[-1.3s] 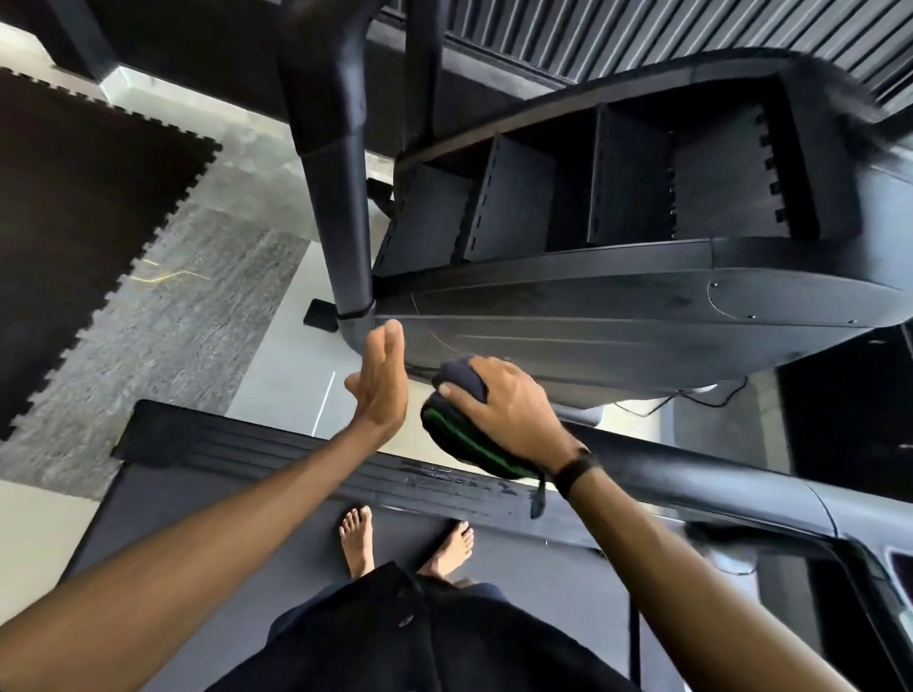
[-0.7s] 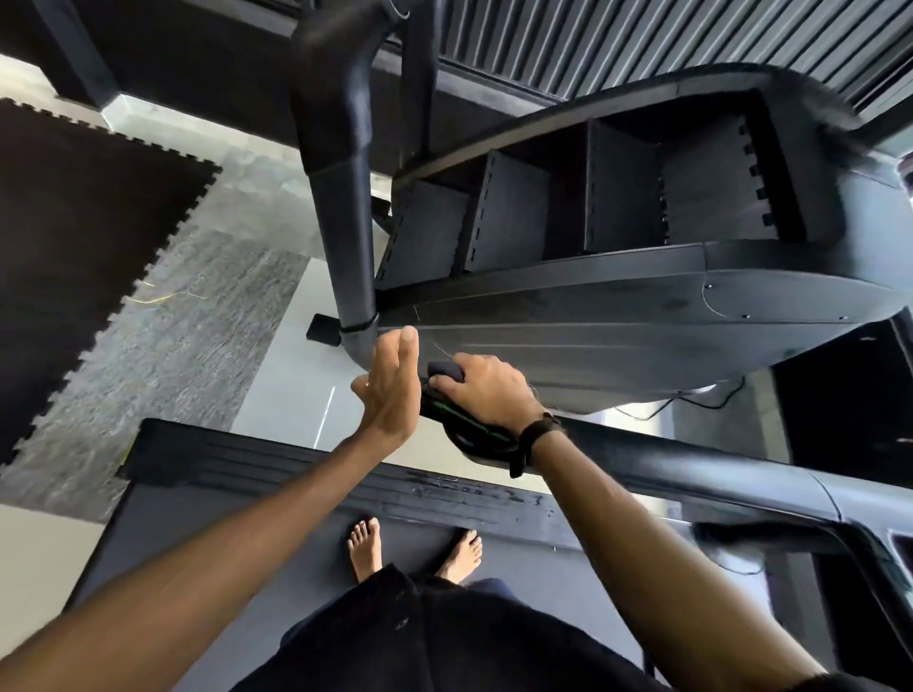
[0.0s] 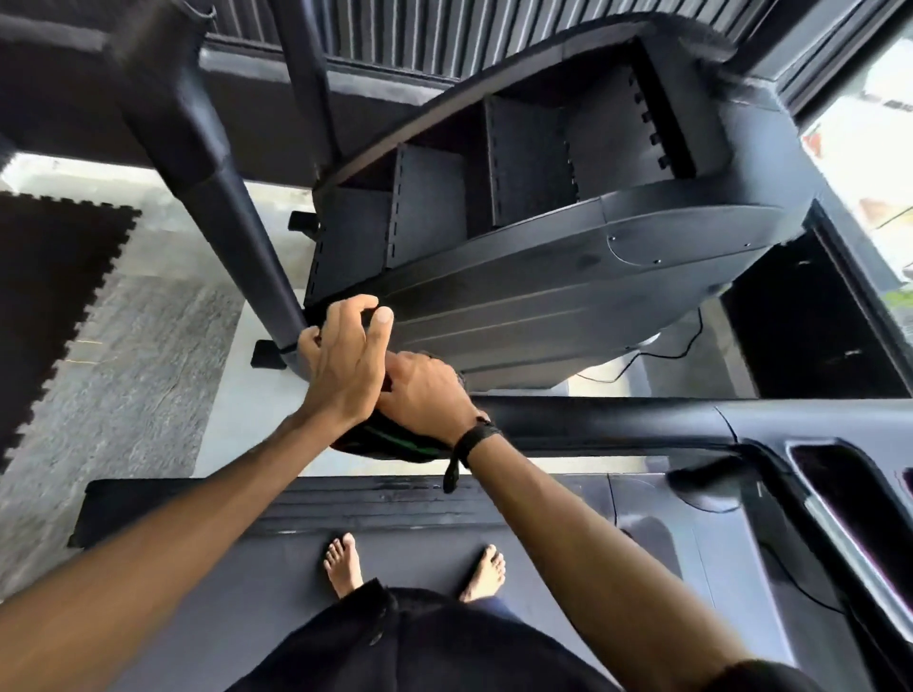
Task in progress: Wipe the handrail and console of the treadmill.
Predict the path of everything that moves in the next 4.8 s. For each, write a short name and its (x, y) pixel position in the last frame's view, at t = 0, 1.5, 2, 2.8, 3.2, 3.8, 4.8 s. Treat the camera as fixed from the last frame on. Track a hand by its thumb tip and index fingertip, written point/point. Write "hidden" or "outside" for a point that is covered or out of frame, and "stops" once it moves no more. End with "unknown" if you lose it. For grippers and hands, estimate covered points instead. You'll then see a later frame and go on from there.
dark gray and green cloth: (382, 431) (719, 416) (645, 406) (343, 412) (355, 415) (399, 412) (584, 418)
left hand: (383, 309)/(388, 309) (612, 379)/(572, 361) (573, 364)/(553, 359) (292, 355)/(322, 378) (303, 390)/(342, 381) (323, 381)/(381, 380) (429, 405)/(484, 389)
right hand: (373, 385)/(398, 387) (708, 387)/(721, 394) (606, 371)/(621, 378) (315, 366)/(346, 395) (331, 372)/(357, 395) (384, 384)/(393, 406) (585, 389)/(607, 409)

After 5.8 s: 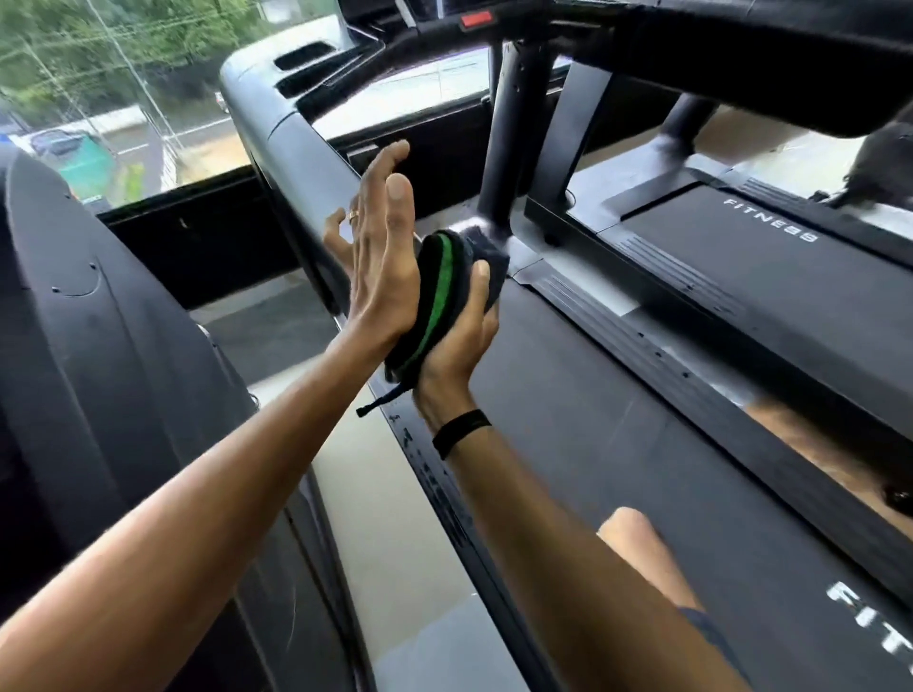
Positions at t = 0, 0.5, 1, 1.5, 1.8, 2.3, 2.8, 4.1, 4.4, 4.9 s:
dark gray and green cloth: (445, 293) (434, 293) (432, 372) (433, 303) (405, 250) (422, 293) (362, 269) (332, 211) (341, 183) (314, 171)
left hand: (389, 181)/(403, 153) (385, 180)/(418, 166) (405, 181)/(430, 174) (412, 127)/(417, 133) (409, 135)/(377, 138) (373, 169)/(335, 169) (385, 173)/(335, 168) (303, 129)/(281, 135) (302, 134)/(285, 135) (299, 138)/(286, 137)
right hand: (468, 275)/(453, 265) (452, 236)/(438, 248) (438, 295)/(412, 332) (406, 256)/(390, 276) (395, 174)/(389, 208) (418, 254)/(414, 284) (360, 258)/(353, 260) (341, 186)/(325, 201) (336, 147)/(326, 171) (305, 132)/(297, 135)

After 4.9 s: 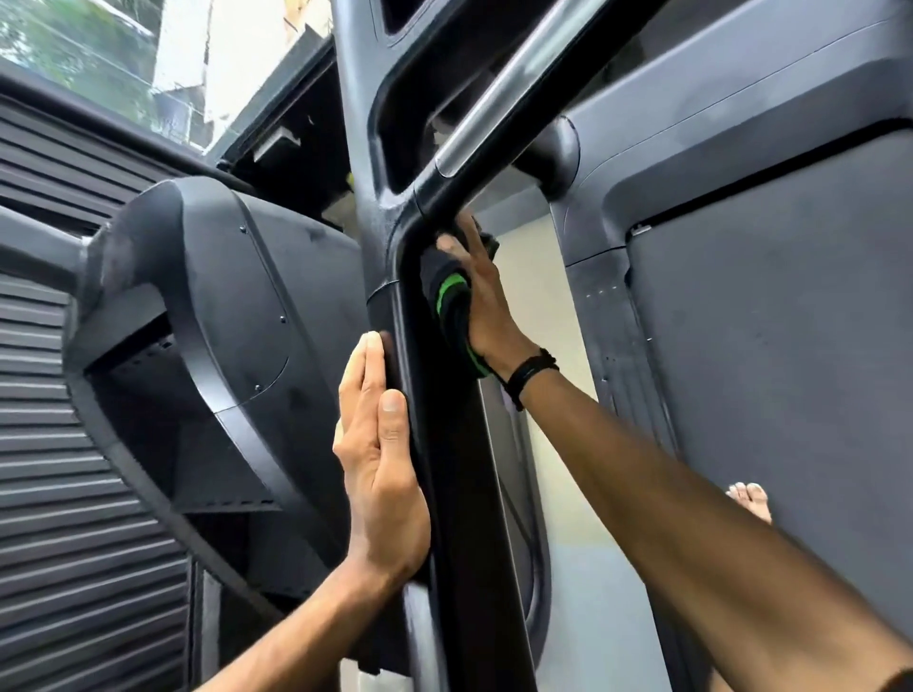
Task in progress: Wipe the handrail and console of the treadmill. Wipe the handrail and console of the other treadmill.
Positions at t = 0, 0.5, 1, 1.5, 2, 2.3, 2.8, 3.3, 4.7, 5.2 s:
dark gray and green cloth: (451, 302) (455, 281) (469, 311) (454, 399) (467, 683) (532, 561) outside (446, 581) (577, 578) hidden
left hand: (389, 396)/(381, 343) (389, 394)/(379, 337) (388, 388)/(376, 333) (384, 386)/(373, 333) (374, 391)/(370, 345) (374, 573)/(382, 524) outside outside/(355, 641) (581, 473)/(595, 452) unknown
right hand: (427, 237)/(425, 200) (437, 242)/(416, 218) (458, 256)/(441, 247) (460, 325)/(447, 327) (452, 642)/(460, 536) (518, 568)/(509, 528) outside (362, 609)/(393, 550) (708, 473)/(631, 370) unknown

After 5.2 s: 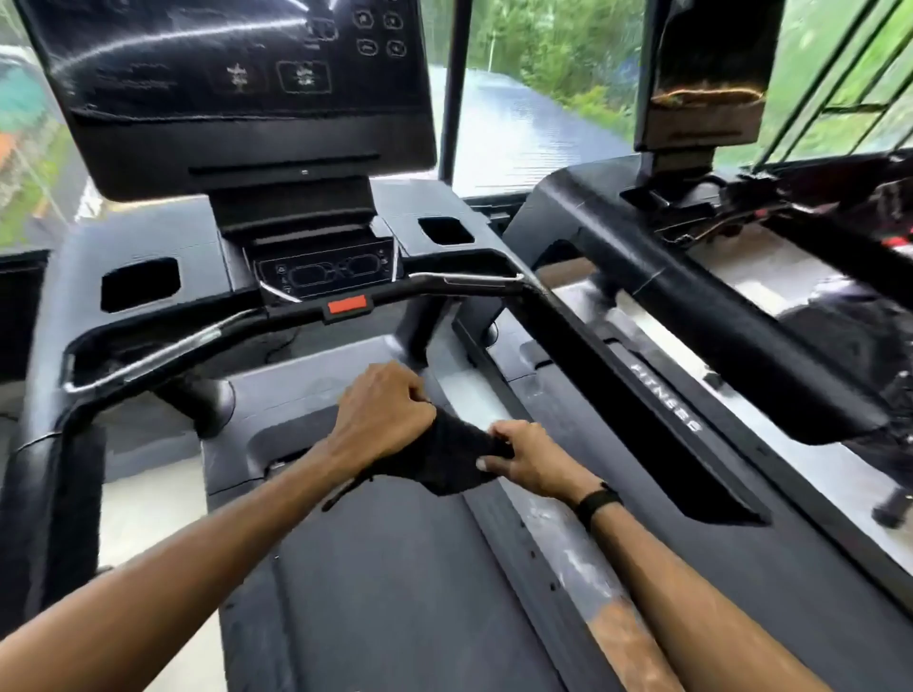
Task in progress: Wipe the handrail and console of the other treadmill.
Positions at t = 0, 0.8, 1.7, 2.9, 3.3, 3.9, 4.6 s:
dark gray and green cloth: (435, 454) (721, 510) (687, 420) (757, 510) (691, 479) (737, 506) (677, 487)
left hand: (417, 412)/(420, 411) (648, 468)/(647, 473) (705, 392)/(620, 391) (738, 497)/(684, 483) (658, 462)/(639, 457) (708, 496)/(663, 489) (652, 465)/(644, 467)
right hand: (482, 467)/(496, 460) (769, 504)/(784, 498) (718, 406)/(704, 394) (701, 438)/(681, 415) (656, 426)/(649, 388) (670, 412)/(652, 389) (668, 409)/(650, 385)

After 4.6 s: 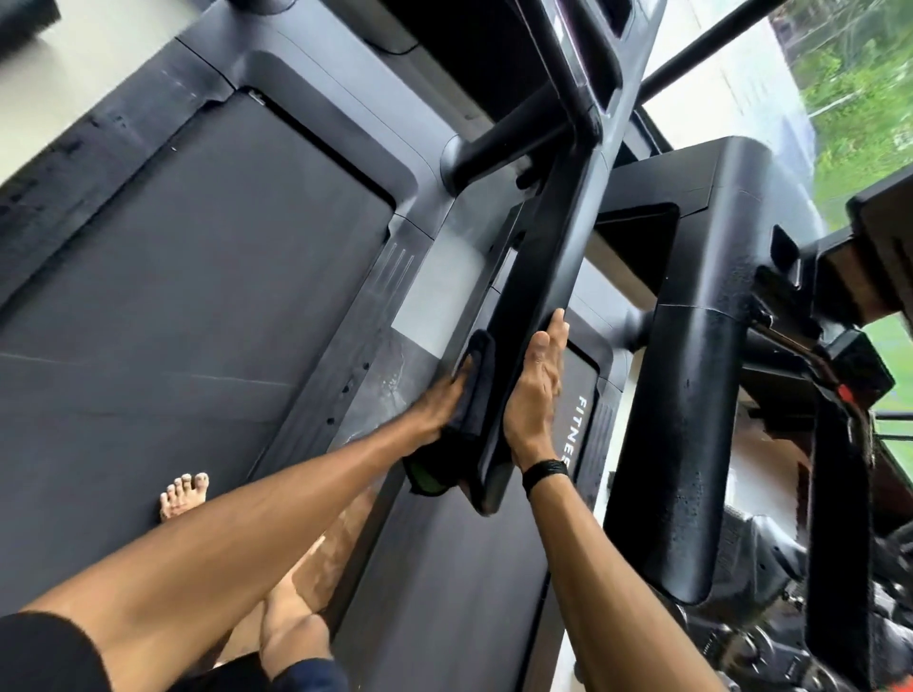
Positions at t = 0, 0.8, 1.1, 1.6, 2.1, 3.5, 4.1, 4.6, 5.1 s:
dark gray and green cloth: (464, 414) (545, 309) (531, 311) (542, 257) (525, 263) (582, 158) (565, 138) (542, 152) (677, 146)
left hand: (468, 369)/(465, 377) (582, 267)/(541, 261) (563, 266)/(517, 289) (559, 219)/(550, 240) (542, 239)/(529, 236) (605, 135)/(592, 139) (621, 85)/(611, 123) (558, 116)/(538, 109) (682, 91)/(692, 96)
right hand: (542, 335)/(559, 311) (579, 344)/(580, 323) (608, 295)/(601, 284) (594, 210)/(600, 214) (586, 207)/(594, 212) (586, 202)/(598, 211) (613, 141)/(611, 153) (575, 117)/(599, 120) (722, 147)/(759, 148)

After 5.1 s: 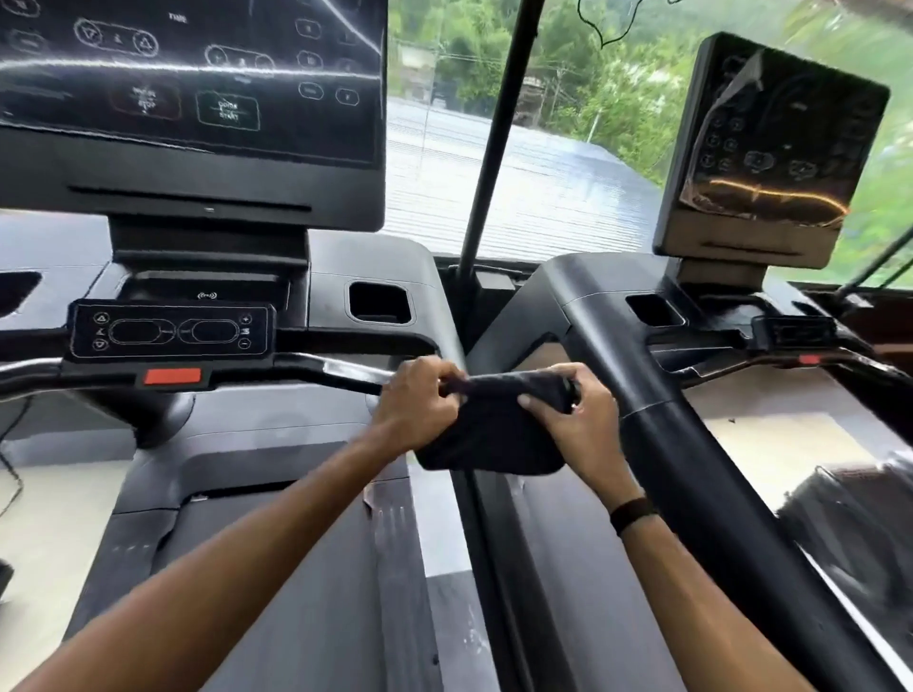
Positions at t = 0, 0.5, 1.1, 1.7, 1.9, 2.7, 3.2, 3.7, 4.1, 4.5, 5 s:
dark gray and green cloth: (495, 422) (473, 446) (489, 488) (522, 527) (512, 610) (544, 611) outside (504, 691) (239, 654) (114, 607) (103, 533)
left hand: (465, 394)/(475, 383) (437, 444)/(446, 430) (452, 445)/(455, 445) (476, 484)/(465, 510) (484, 505)/(469, 535) (512, 583)/(496, 619) (546, 686)/outside outside/(492, 683) (250, 613)/(270, 579) (70, 580)/(91, 539) (14, 509)/(25, 484)
right hand: (524, 397)/(548, 380) (447, 431)/(476, 398) (494, 467)/(510, 466) (528, 506)/(530, 525) (504, 554)/(526, 558) (546, 572)/(553, 591) outside (510, 587)/(528, 577) (308, 610)/(298, 520) (200, 562)/(235, 535) (216, 482)/(188, 455)

